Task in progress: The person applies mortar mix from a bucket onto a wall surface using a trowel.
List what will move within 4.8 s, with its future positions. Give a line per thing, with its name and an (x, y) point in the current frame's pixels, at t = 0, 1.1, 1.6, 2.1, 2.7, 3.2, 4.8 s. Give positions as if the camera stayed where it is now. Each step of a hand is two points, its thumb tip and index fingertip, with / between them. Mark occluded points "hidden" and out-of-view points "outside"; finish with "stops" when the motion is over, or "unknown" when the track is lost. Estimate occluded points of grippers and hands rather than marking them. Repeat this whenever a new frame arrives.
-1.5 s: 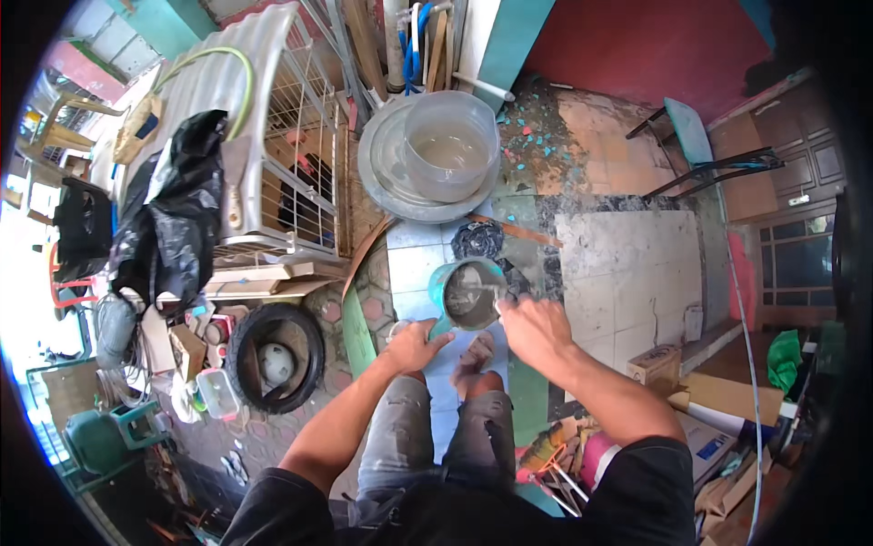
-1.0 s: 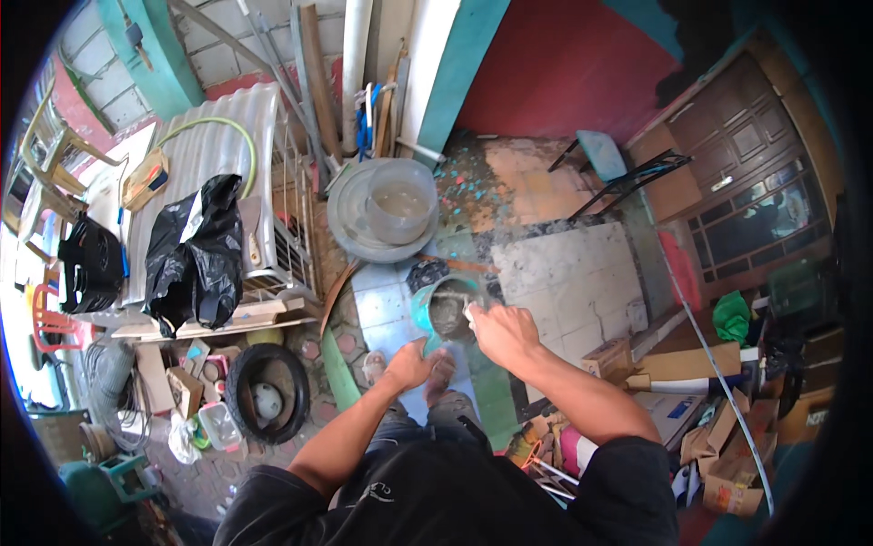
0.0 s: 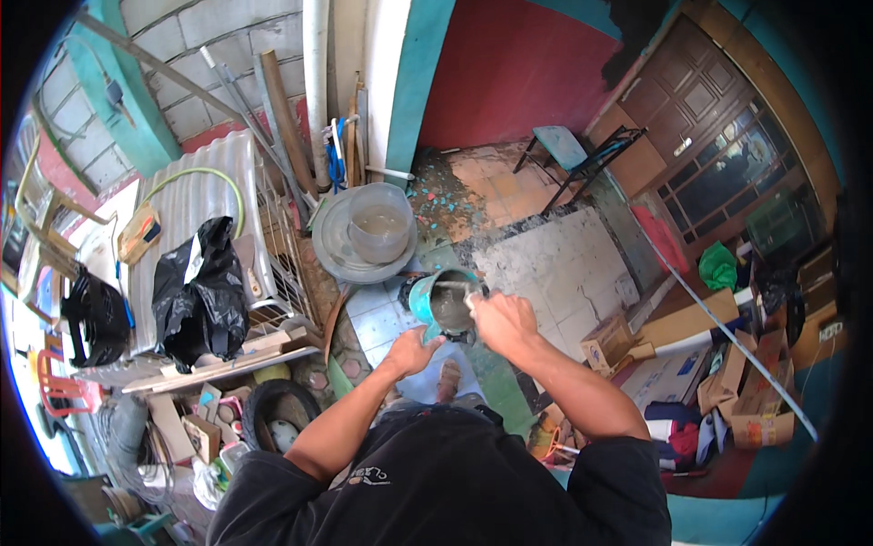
teal plastic dipper: (446, 302) (466, 302) (519, 312) (572, 322) (621, 304) (636, 287) (653, 225)
pointed trowel with wooden handle: (464, 288) (496, 294) (544, 327) (605, 328) (632, 348) (674, 328) (668, 224)
left hand: (444, 339)/(428, 336) (449, 338)/(430, 328) (503, 347)/(483, 339) (557, 351)/(540, 354) (608, 325)/(597, 336) (625, 306)/(612, 315) (649, 239)/(635, 240)
right hand: (481, 309)/(482, 308) (507, 321)/(504, 315) (554, 342)/(551, 337) (617, 360)/(616, 349) (634, 386)/(639, 373) (673, 365)/(679, 352) (674, 239)/(673, 234)

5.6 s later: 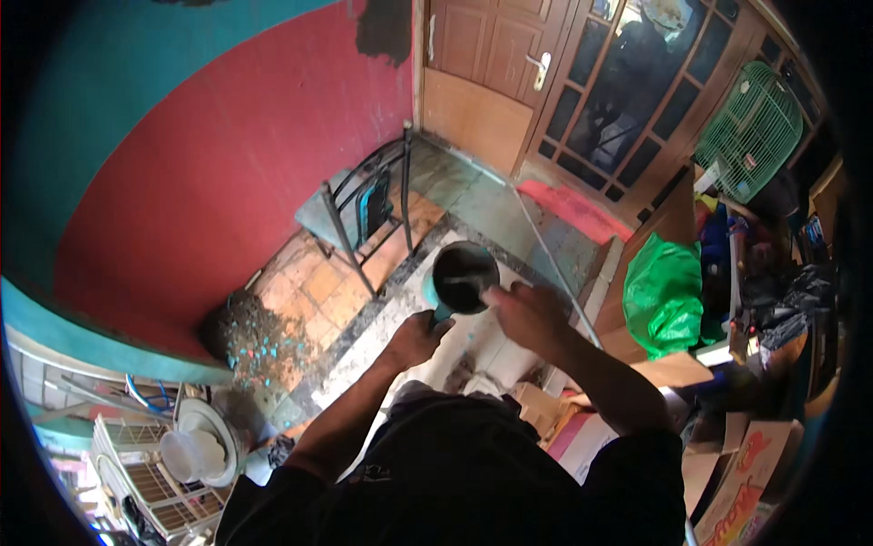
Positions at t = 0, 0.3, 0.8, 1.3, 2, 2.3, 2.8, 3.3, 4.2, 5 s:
teal plastic dipper: (461, 278) (484, 249) (499, 222) (484, 162) (474, 112) (467, 97) (457, 89) (434, 72) (391, 74) (404, 60)
pointed trowel with wooden handle: (473, 281) (508, 235) (513, 223) (493, 136) (482, 96) (481, 76) (463, 64) (443, 55) (403, 52) (414, 54)
left hand: (453, 320)/(436, 332) (476, 290)/(457, 299) (491, 251)/(476, 259) (480, 184)/(469, 192) (478, 126)/(469, 134) (475, 110)/(468, 120) (470, 100)/(463, 109) (444, 82)/(439, 93) (397, 85)/(394, 93) (409, 68)/(403, 75)
right hand: (500, 307)/(502, 299) (525, 259)/(526, 253) (533, 235)/(534, 231) (514, 147)/(513, 144) (497, 104)/(497, 101) (497, 78)/(494, 79) (479, 67)/(476, 67) (460, 52)/(455, 51) (419, 46)/(412, 45) (423, 45)/(426, 51)

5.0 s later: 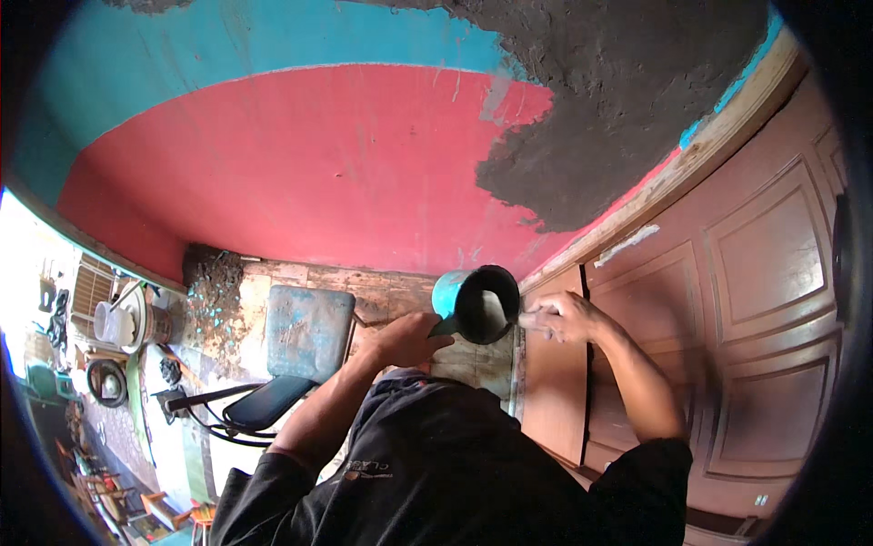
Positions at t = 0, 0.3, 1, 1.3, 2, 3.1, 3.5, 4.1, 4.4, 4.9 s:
teal plastic dipper: (477, 303) (469, 272) (449, 177) (448, 177) (438, 207) (456, 212) (444, 208) (442, 211) (445, 214) (457, 227)
pointed trowel with wooden handle: (499, 314) (501, 303) (548, 140) (523, 16) (551, 54) (530, 45) (484, 26) (513, 34) (588, 84) (529, 59)
left hand: (449, 339)/(437, 334) (447, 321)/(431, 321) (419, 226)/(409, 240) (421, 228)/(409, 240) (422, 259)/(413, 269) (427, 257)/(416, 269) (417, 254)/(406, 264) (416, 255)/(409, 265) (418, 262)/(411, 271) (432, 273)/(419, 281)
right hand: (529, 319)/(531, 321) (543, 322)/(534, 328) (579, 199)/(553, 194) (567, 81)/(572, 56) (598, 119)/(598, 94) (555, 112)/(555, 89) (523, 100)/(522, 73) (538, 103)/(542, 80) (591, 149)/(600, 134) (551, 125)/(552, 103)

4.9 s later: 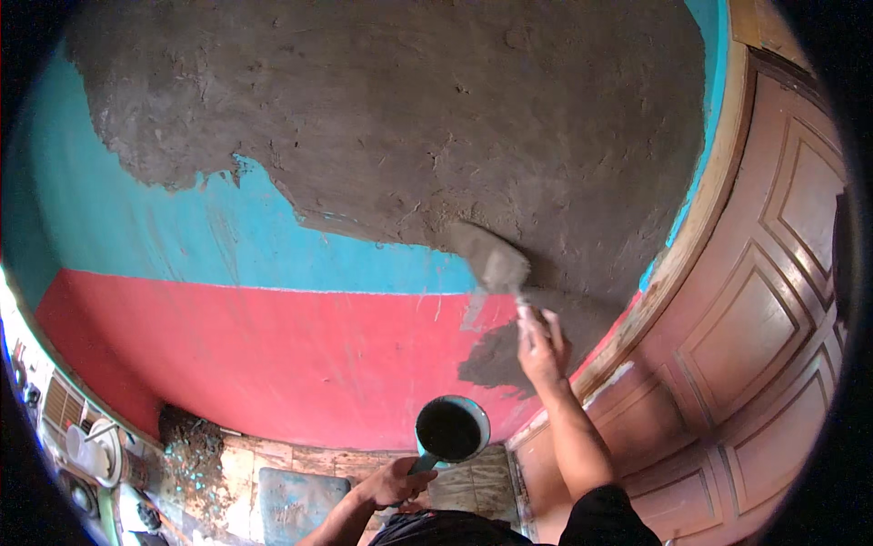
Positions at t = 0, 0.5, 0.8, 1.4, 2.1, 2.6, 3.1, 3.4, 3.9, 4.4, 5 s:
teal plastic dipper: (452, 430) (450, 428) (449, 433) (447, 443) (504, 450) (519, 444) (521, 416) (527, 400) (492, 418) (490, 422) (475, 436)
pointed trowel with wooden handle: (499, 265) (483, 251) (556, 283) (551, 285) (531, 452) (538, 451) (550, 412) (569, 333) (550, 309) (534, 284) (529, 284)
left hand: (436, 473)/(425, 480) (434, 473)/(423, 479) (435, 477)/(423, 482) (434, 488)/(425, 496) (484, 489)/(471, 483) (508, 486)/(489, 481) (520, 457)/(509, 466) (519, 444)/(511, 455) (484, 463)/(476, 475) (480, 465)/(477, 474) (466, 479)/(464, 485)
right hand: (525, 324)/(525, 306) (509, 314)/(512, 293) (561, 345)/(570, 331) (555, 343)/(564, 326) (559, 456)/(555, 445) (570, 455)/(567, 454) (587, 439)/(573, 434) (589, 378)/(584, 367) (566, 353)/(560, 345) (544, 331)/(558, 307) (543, 333)/(555, 309)

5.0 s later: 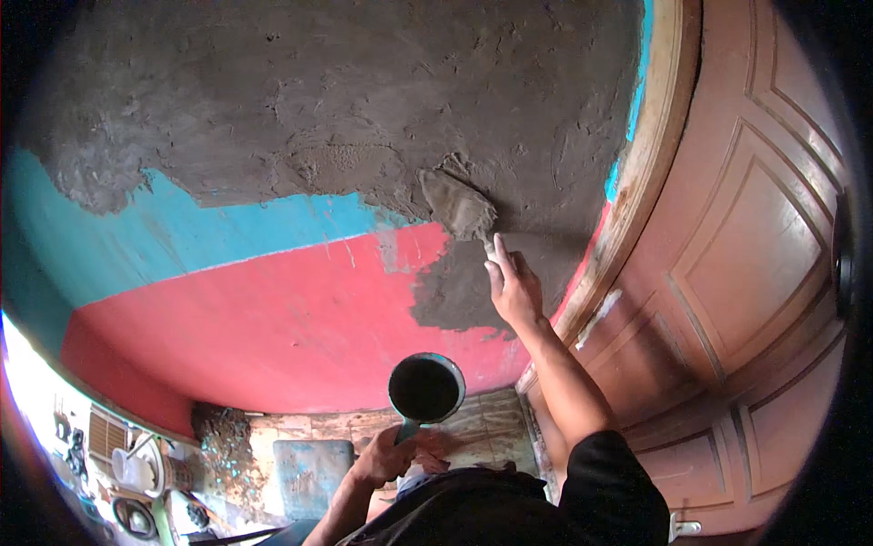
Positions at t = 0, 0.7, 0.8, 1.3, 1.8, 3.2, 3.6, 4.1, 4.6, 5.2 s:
teal plastic dipper: (427, 389) (411, 404) (411, 408) (413, 410) (421, 410) (395, 373) (389, 362) (376, 348) (354, 358) (365, 356)
pointed trowel with wooden handle: (465, 212) (510, 236) (505, 241) (503, 262) (515, 271) (429, 403) (449, 383) (490, 222) (503, 220) (503, 215)
left hand: (419, 437)/(420, 444) (407, 451)/(400, 468) (409, 452)/(401, 468) (410, 456)/(404, 471) (417, 460)/(412, 461) (364, 421)/(366, 406) (359, 403)/(362, 404) (341, 388)/(351, 387) (322, 395)/(330, 394) (332, 395)/(341, 392)
right hand: (493, 266)/(501, 236) (510, 285)/(525, 262) (507, 293)/(523, 270) (511, 310)/(524, 288) (518, 319)/(533, 299) (461, 440)/(463, 435) (466, 440)/(462, 433) (471, 288)/(493, 278) (475, 282)/(500, 268) (482, 269)/(505, 254)

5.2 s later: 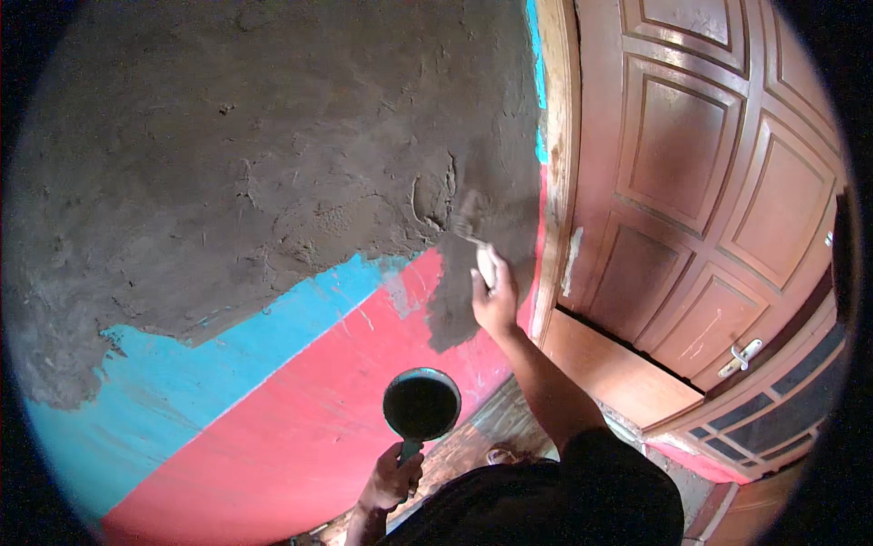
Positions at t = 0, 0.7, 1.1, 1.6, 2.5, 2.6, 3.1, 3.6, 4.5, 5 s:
teal plastic dipper: (421, 405) (418, 410) (414, 416) (414, 423) (438, 425) (425, 423) (407, 398) (405, 423) (408, 431) (412, 429)
pointed trowel with wooden handle: (471, 218) (414, 241) (457, 240) (416, 298) (462, 427) (463, 420) (457, 334) (361, 252) (353, 262) (364, 272)
left hand: (419, 457)/(423, 450) (417, 460)/(418, 456) (413, 463)/(414, 462) (416, 469)/(414, 471) (446, 478)/(433, 465) (437, 476)/(424, 465) (416, 456)/(419, 448) (413, 473)/(414, 471) (416, 479)/(415, 483) (420, 479)/(419, 472)
right hand: (477, 272)/(491, 248) (438, 306)/(445, 283) (465, 300)/(479, 277) (461, 361)/(467, 331) (506, 422)/(509, 420) (515, 417)/(510, 414) (526, 385)/(502, 377) (401, 329)/(399, 308) (391, 347)/(396, 321) (403, 353)/(410, 323)

